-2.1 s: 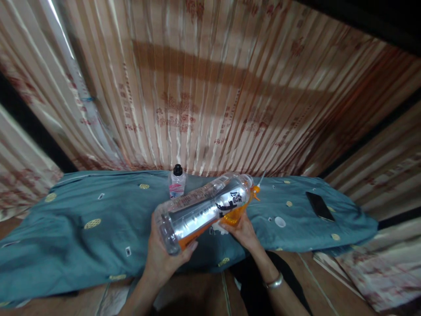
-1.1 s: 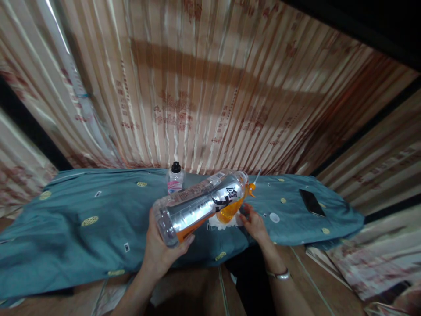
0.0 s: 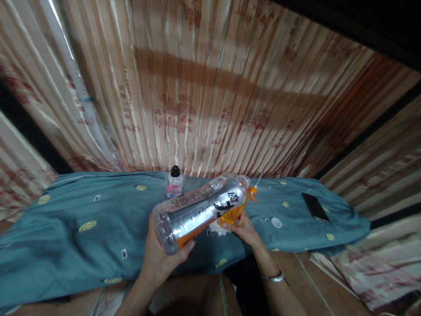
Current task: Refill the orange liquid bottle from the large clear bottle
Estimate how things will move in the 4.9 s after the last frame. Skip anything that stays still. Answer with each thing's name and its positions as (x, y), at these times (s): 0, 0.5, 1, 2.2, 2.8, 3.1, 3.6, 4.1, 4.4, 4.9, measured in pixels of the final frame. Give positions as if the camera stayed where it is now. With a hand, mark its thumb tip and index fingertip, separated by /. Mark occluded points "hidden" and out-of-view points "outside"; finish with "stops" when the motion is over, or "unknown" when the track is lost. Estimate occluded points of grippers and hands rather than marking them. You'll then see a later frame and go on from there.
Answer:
left hand: (190, 234)/(170, 213) (188, 234)/(170, 216) (190, 234)/(171, 218) (190, 234)/(171, 223) (187, 236)/(170, 225) (188, 238)/(170, 221) (190, 238)/(172, 224) (190, 234)/(170, 218) stops

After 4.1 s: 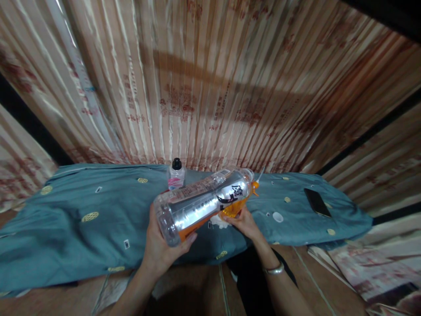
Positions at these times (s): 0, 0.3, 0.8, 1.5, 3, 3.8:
left hand: (192, 226)/(171, 210) (192, 227)/(171, 209) (191, 230)/(173, 209) (192, 227)/(172, 207) (191, 228)/(169, 197) (192, 226)/(171, 201)

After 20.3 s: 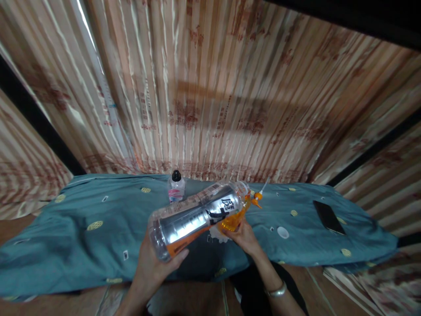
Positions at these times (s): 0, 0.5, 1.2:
left hand: (182, 241)/(172, 218) (181, 240)/(170, 222) (183, 241)/(162, 217)

